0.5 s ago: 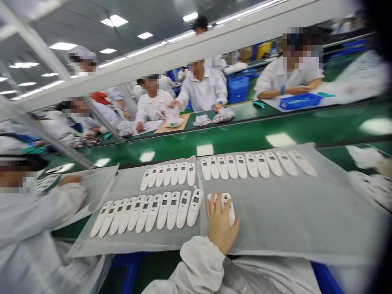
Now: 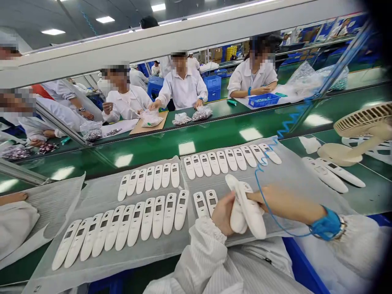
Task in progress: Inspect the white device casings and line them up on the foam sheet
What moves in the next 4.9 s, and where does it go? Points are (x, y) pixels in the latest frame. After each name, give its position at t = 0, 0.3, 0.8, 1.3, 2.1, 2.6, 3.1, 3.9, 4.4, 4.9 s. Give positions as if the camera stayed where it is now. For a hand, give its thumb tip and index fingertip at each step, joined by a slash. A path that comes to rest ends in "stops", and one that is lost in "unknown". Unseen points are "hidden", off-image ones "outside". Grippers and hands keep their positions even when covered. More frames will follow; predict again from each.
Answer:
white device casing: hidden hidden (224, 202) (222, 195) (215, 189) (210, 191) (210, 191) (211, 190) (205, 183) (196, 177)
white casing with blue logo: hidden hidden (230, 196) (232, 193) (230, 191) (225, 191) (225, 189) (227, 189) (223, 184) (217, 176)
white device casing: (252, 211) (245, 198) (256, 186) stops
white casing shell: (235, 187) (237, 179) stops
left hand: (237, 191)/(249, 195) (239, 196)/(234, 190) (224, 192)/(222, 189) (219, 187)/(221, 181) (227, 189)/(219, 179) (221, 186)/(211, 179) (220, 184)/(211, 179) (222, 185)/(213, 179) (217, 178)/(208, 173) (208, 172)/(200, 163)
right hand: (260, 200)/(253, 203) (255, 198)/(244, 195) (270, 187)/(262, 185) (226, 184)/(226, 190) (230, 182)/(229, 187) (223, 192)/(220, 183) (226, 189)/(225, 189) (226, 191)/(226, 196) (226, 177)/(219, 187) (221, 172)/(215, 181)

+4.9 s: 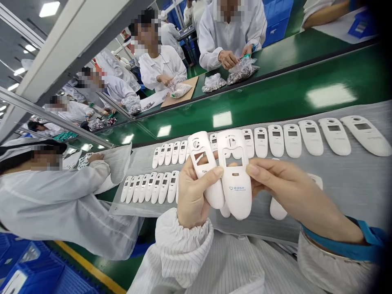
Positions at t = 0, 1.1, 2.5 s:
white device casing: (206, 170) (209, 172) (252, 190)
white casing with blue logo: (236, 174) (237, 173) (270, 199)
left hand: (223, 166)/(215, 151) (228, 172)/(218, 155) (250, 198)/(256, 183)
right hand: (243, 170)/(232, 179) (239, 189)/(228, 174) (253, 174)/(257, 168)

